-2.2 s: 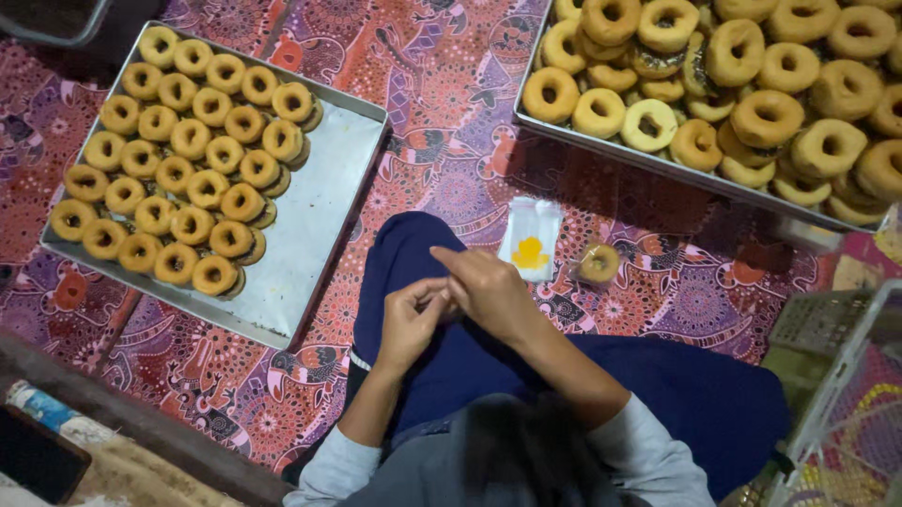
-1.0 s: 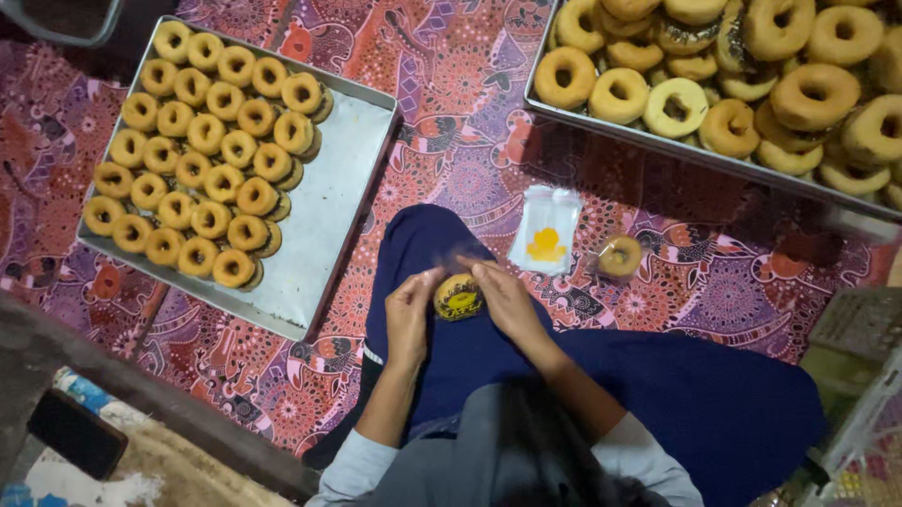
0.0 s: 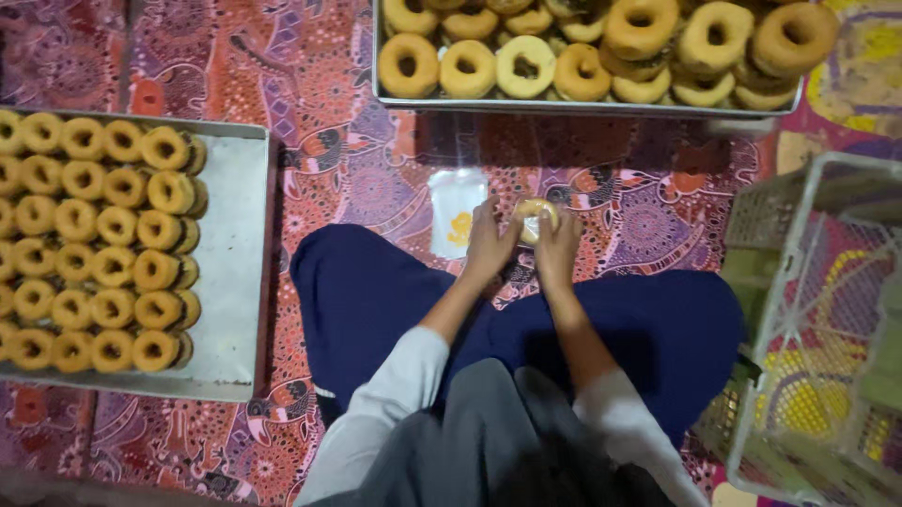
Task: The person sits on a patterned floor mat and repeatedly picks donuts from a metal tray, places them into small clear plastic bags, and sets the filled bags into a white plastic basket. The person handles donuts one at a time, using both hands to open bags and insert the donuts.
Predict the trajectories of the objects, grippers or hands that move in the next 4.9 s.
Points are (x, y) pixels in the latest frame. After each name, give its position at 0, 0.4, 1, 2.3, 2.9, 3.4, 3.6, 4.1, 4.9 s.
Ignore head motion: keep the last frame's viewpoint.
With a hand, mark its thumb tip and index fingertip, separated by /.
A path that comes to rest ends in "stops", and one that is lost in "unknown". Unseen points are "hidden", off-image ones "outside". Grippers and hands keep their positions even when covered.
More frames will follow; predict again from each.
bagged donut: (533, 232) (545, 232) (875, 422) hidden hidden hidden hidden hidden hidden
bagged sprinkle donut: (536, 215) (538, 225) outside hidden hidden hidden hidden hidden hidden
chocolate sprinkle donut: (641, 24) (641, 24) (641, 24) (641, 24) (628, 29) (496, 147) (463, 151) (472, 167) (417, 237)
clear bag with yellow logo: (458, 213) (458, 213) (489, 194) (482, 134) (455, 107) (430, 112) (428, 120) (426, 136) (406, 229)
left hand: (518, 216)/(503, 205) (540, 223)/(546, 211) (486, 173)/(485, 160) (510, 198)/(510, 183) (427, 81)/(432, 77) (394, 84)/(409, 75) (389, 92)/(405, 79) (387, 112)/(408, 71) (426, 260)/(428, 241)
right hand: (543, 216)/(555, 210) (543, 220)/(544, 214) (884, 465)/(900, 440) (514, 188)/(506, 142) (620, 38)/(604, 10) (497, 182)/(522, 110) (446, 189)/(486, 115) (468, 193)/(490, 147) (442, 246)/(437, 223)

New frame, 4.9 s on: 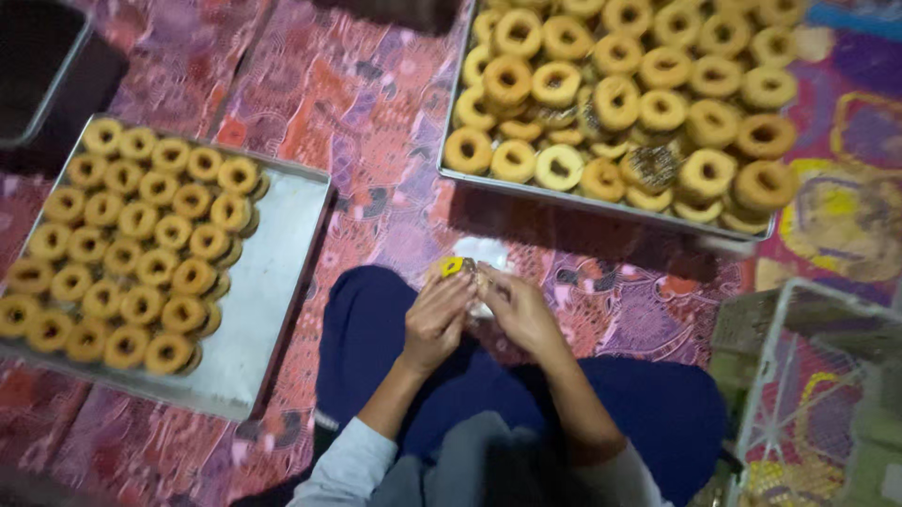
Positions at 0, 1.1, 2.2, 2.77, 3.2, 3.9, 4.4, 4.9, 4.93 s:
chocolate sprinkle donut: (462, 279) (414, 331) (409, 331) (481, 296) (556, 280) stops
chocolate sprinkle donut: (653, 162) (653, 162) (653, 162) (653, 162) (653, 162) (653, 162) (667, 156) (610, 200) (599, 213)
clear bag with yellow logo: (455, 270) (415, 327) (410, 336) (481, 299) (556, 283) stops
clear bag with yellow logo: hidden (487, 267) (487, 267) (487, 267) (491, 267) (515, 255) (532, 206) (496, 182) (494, 181)
left hand: (468, 300)/(474, 283) (407, 306)/(413, 297) (385, 316)/(389, 315) (467, 311)/(466, 308) (484, 261)/(488, 253) (521, 248)/(524, 236) (513, 186)/(508, 180) (458, 170)/(487, 163) (456, 170)/(486, 163)
right hand: (480, 292)/(478, 272) (416, 310)/(410, 293) (417, 303)/(409, 298) (507, 293)/(502, 289) (554, 267)/(573, 249) (536, 259)/(533, 234) (615, 196)/(656, 154) (600, 232)/(633, 186) (590, 242)/(620, 193)

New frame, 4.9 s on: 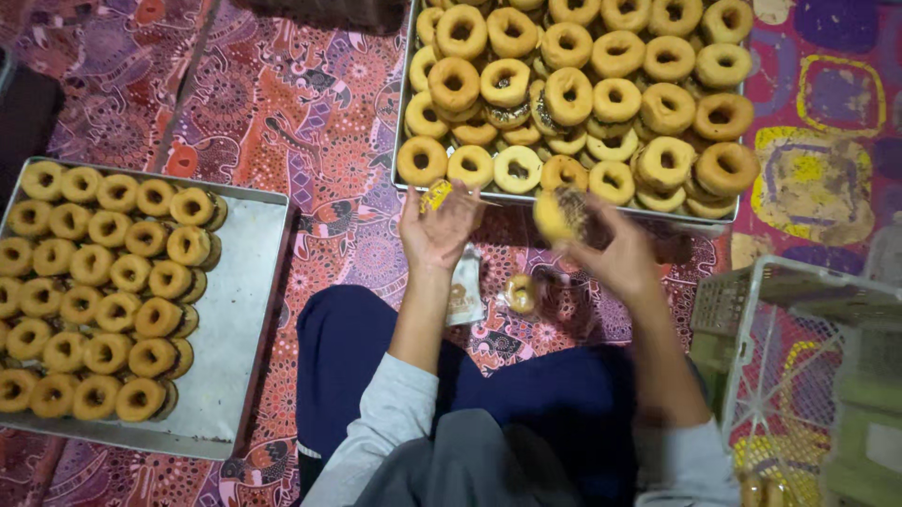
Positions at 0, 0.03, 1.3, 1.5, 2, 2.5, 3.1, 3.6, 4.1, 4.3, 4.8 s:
chocolate sprinkle donut: (561, 215) (550, 231) (442, 280) (421, 296) (366, 365) (393, 338) (373, 325) (490, 308) hidden hidden hidden
clear bag with yellow logo: (448, 199) (446, 198) (414, 263) (401, 286) (361, 355) (379, 330) (371, 325) (488, 309) hidden hidden hidden
clear bag with yellow logo: hidden hidden hidden hidden (440, 285) (440, 285) (440, 285) (432, 300) (468, 295) (462, 306) (504, 290)
left hand: (408, 187)/(439, 178) (407, 188)/(438, 179) (434, 297)/(427, 278) (406, 313)/(403, 307) (352, 332)/(359, 327) (370, 340)/(367, 325) (355, 338)/(358, 346) (446, 284)/(440, 257) (477, 288)/(479, 277) (457, 269)/(451, 235) (489, 266)/(491, 256)
right hand: (556, 246)/(588, 195) (546, 258)/(574, 203) (455, 294)/(446, 255) (433, 301)/(431, 279) (365, 353)/(361, 340) (391, 351)/(391, 309) (405, 315)/(406, 317) (482, 291)/(479, 287) (473, 266)/(475, 258) (470, 274)/(472, 255) (504, 288)/(516, 256)

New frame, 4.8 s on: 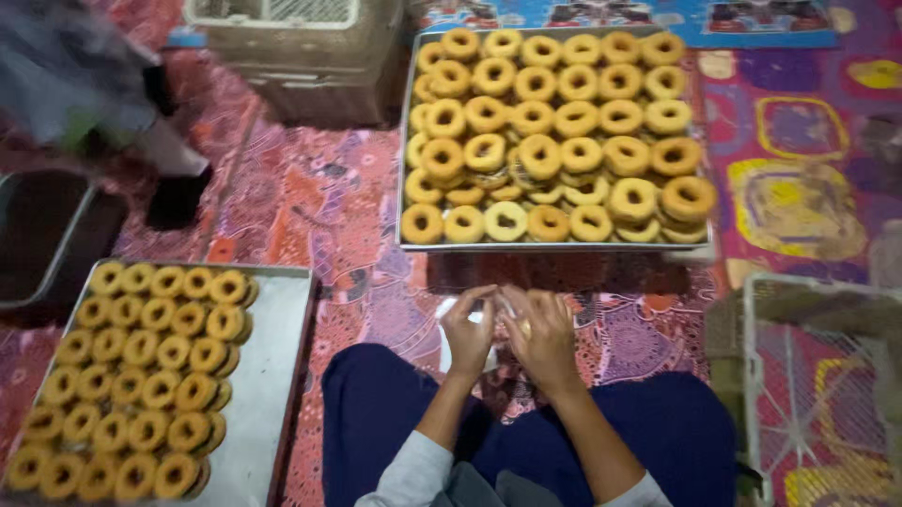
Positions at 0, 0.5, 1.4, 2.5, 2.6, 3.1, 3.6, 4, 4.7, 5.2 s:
chocolate sprinkle donut: (633, 199) (633, 199) (633, 199) (633, 199) (633, 199) (642, 194) (516, 277) (496, 271) (385, 417) (396, 405)
clear bag with yellow logo: (500, 313) (511, 313) (524, 313) (524, 263) (520, 263) (499, 244) (486, 252) (488, 263) (377, 396) (385, 399)
left hand: (492, 301)/(493, 292) (495, 300)/(497, 285) (513, 303)/(506, 300) (522, 304)/(515, 263) (503, 277)/(503, 245) (465, 226)/(487, 223) (448, 243)/(471, 225) (525, 334)/(480, 277) (371, 390)/(379, 382) (389, 394)/(394, 387)
right hand: (507, 320)/(515, 289) (524, 286)/(527, 269) (526, 306)/(531, 282) (529, 309)/(521, 275) (526, 313)/(516, 286) (620, 195)/(660, 165) (510, 303)/(530, 272) (502, 291)/(513, 249) (389, 409)/(396, 407) (415, 359)/(402, 332)

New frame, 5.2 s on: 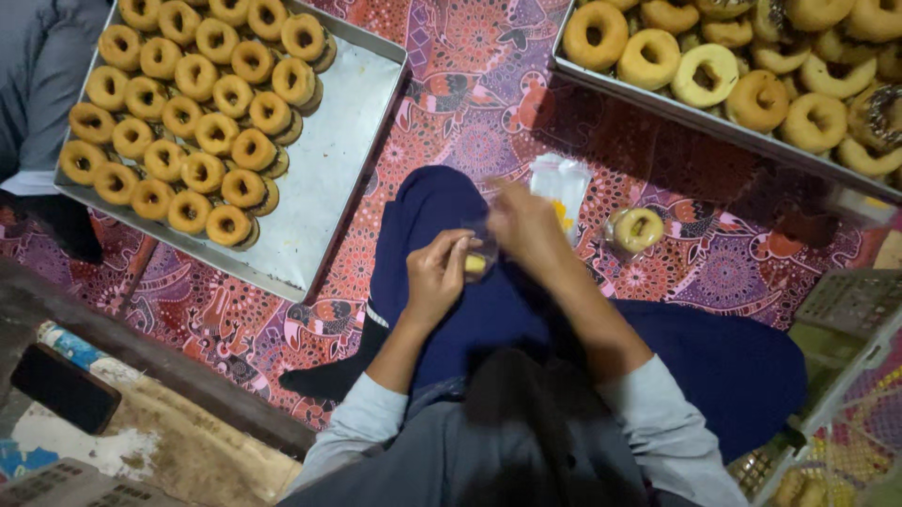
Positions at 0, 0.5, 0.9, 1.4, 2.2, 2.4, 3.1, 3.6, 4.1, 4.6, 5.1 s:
chocolate sprinkle donut: (637, 232) (637, 232) (637, 232) (637, 232) (628, 243) (627, 231) (694, 238) outside outside outside outside
chocolate sprinkle donut: (638, 227) (638, 227) (638, 227) (638, 227) (629, 239) (631, 231) (699, 234) outside outside outside outside
chocolate sprinkle donut: (474, 263) (461, 268) (455, 227) (519, 250) (631, 234) (675, 230) (713, 231) outside outside outside outside
clear bag with yellow logo: (474, 259) (456, 266) (450, 229) (508, 253) (618, 238) (658, 235) hidden hidden hidden hidden hidden
clear bag with yellow logo: (560, 192) (560, 192) (560, 192) (560, 192) (560, 192) (560, 192) (560, 192) (560, 192) (550, 199) (589, 208) (732, 280)
left hand: (461, 245)/(466, 239) (408, 232)/(431, 225) (430, 241)/(431, 249) (502, 258)/(490, 246) (625, 234)/(602, 224) (616, 225)/(608, 227) (664, 232)/(643, 211) (628, 224)/(618, 197) (530, 183)/(532, 179) (576, 191)/(575, 188) (694, 275)/(709, 262)
right hand: (499, 215)/(492, 180) (470, 261)/(465, 241) (492, 234)/(491, 237) (523, 246)/(516, 247) (647, 246)/(642, 235) (658, 243)/(659, 236) (691, 219)/(687, 217) outside outside (804, 486)/(800, 489) (769, 293)/(826, 267)

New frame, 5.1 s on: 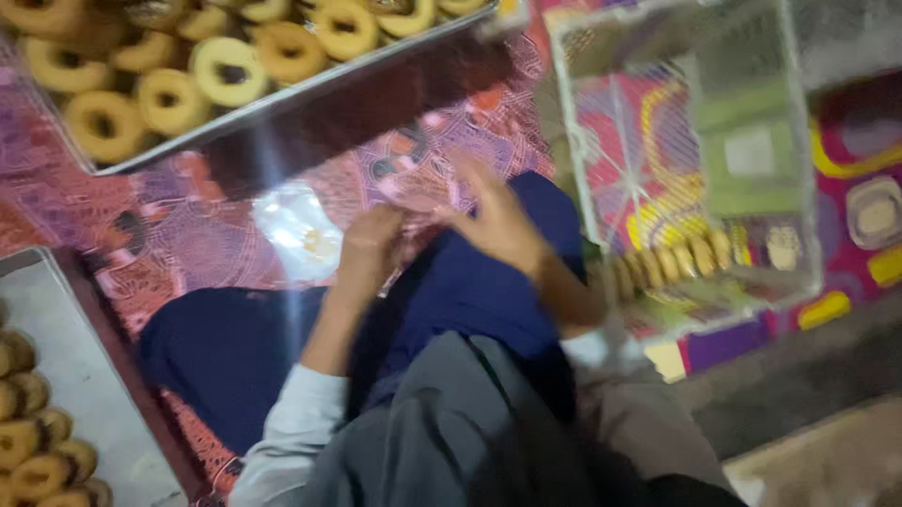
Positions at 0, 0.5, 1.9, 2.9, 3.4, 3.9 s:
darker sprinkle donut: outside outside (286, 160) (213, 380) (229, 400) (219, 380)
clear bag with yellow logo: (416, 225) (312, 219) (228, 141) (219, 368) (233, 391) (218, 364)
left hand: (409, 232)/(405, 215) (302, 188)/(270, 162) (183, 148)/(204, 95) (202, 373)/(209, 360) (219, 366)/(223, 355) (187, 398)/(183, 381)
right hand: (451, 209)/(461, 160) (343, 232)/(319, 222) (302, 201)/(306, 139) (232, 350)/(228, 337) (204, 376)/(167, 368) (269, 367)/(254, 348)

